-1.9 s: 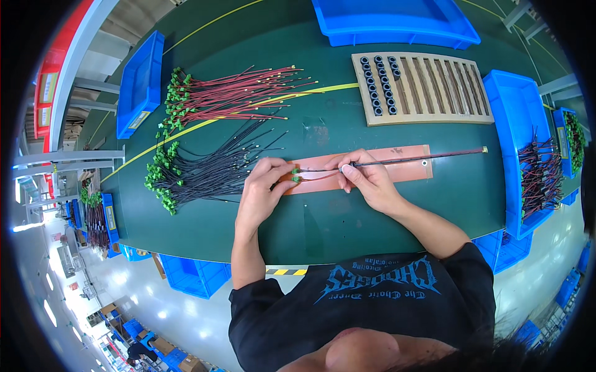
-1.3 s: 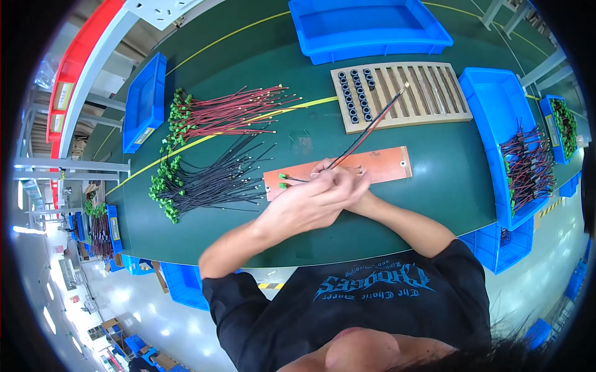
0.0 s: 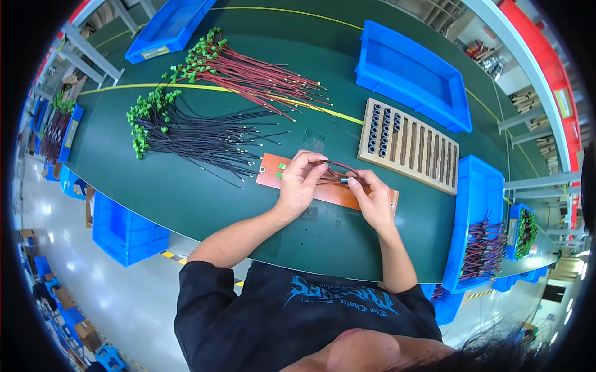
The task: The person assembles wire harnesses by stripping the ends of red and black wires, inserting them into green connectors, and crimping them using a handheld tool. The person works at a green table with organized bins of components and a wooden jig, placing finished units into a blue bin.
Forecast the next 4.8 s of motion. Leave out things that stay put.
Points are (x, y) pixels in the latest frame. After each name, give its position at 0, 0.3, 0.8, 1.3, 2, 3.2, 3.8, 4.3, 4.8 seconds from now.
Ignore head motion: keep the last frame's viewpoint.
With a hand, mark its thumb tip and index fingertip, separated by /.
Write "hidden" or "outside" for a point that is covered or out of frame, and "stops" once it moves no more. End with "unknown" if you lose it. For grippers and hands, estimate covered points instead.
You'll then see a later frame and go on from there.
left hand: (323, 167)/(323, 160) (326, 170)/(325, 163) (330, 184)/(329, 182) (334, 185)/(331, 183) (332, 186)/(324, 187) (325, 185)/(324, 185) (330, 193)/(325, 191) (334, 191)/(322, 189) (331, 189)/(320, 189)

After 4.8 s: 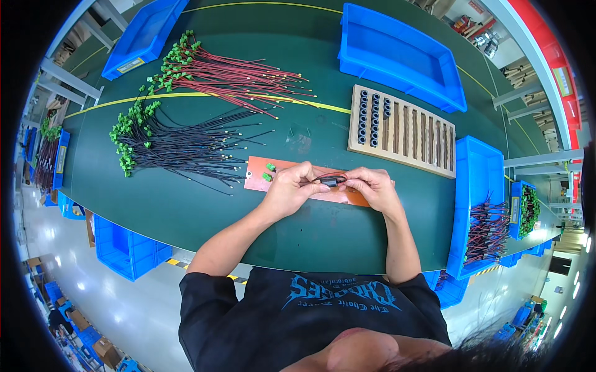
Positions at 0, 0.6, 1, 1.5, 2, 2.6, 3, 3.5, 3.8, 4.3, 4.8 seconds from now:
left hand: (324, 185)/(311, 186) (323, 187)/(312, 189) (323, 188)/(315, 189) (322, 188)/(319, 185) (336, 183)/(343, 175) (337, 181)/(338, 179) (336, 183)/(335, 183) (335, 179)/(333, 180) (336, 182)/(334, 183) (336, 183)/(335, 185) (327, 175)/(334, 168)
right hand: (348, 181)/(343, 176) (352, 171)/(351, 169) (345, 176)/(343, 174) (358, 166)/(354, 168) (372, 179)/(371, 174) (366, 175)/(355, 170) (357, 178)/(348, 173) (360, 169)/(345, 172) (358, 172)/(345, 173) (356, 175)/(344, 179) (351, 181)/(353, 183)

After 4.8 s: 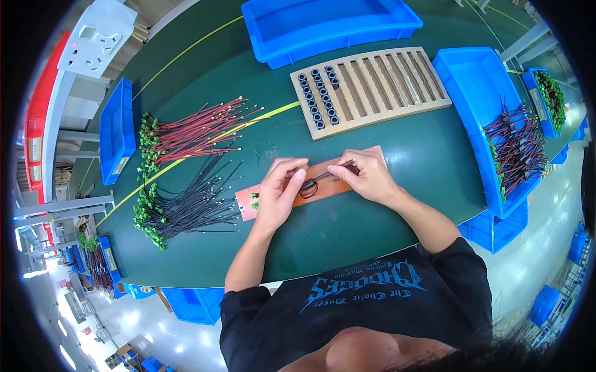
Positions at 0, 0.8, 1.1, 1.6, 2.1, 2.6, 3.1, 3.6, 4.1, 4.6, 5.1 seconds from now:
red and black wire pair with green connectors and ferrite ring: (309, 184) (312, 188) (313, 185) (318, 181) (324, 179) (323, 181) (323, 180) (323, 177) (303, 166) (316, 150) (331, 163)
left hand: (304, 176)/(308, 166) (305, 193)/(306, 186) (312, 192)/(307, 187) (316, 188)/(312, 184) (325, 185)/(322, 172) (345, 175)/(345, 171) (327, 171)/(328, 166) (318, 182)/(317, 173) (296, 171)/(313, 157) (304, 148)/(325, 141) (327, 172)/(340, 164)
right hand: (331, 170)/(337, 169) (340, 176)/(349, 175) (344, 174)/(352, 173) (349, 171)/(358, 171) (357, 167)/(368, 169) (355, 168)/(366, 169) (354, 164)/(364, 164) (348, 157)/(355, 158) (298, 95)/(287, 110) (316, 76)/(306, 93) (326, 137)/(320, 146)

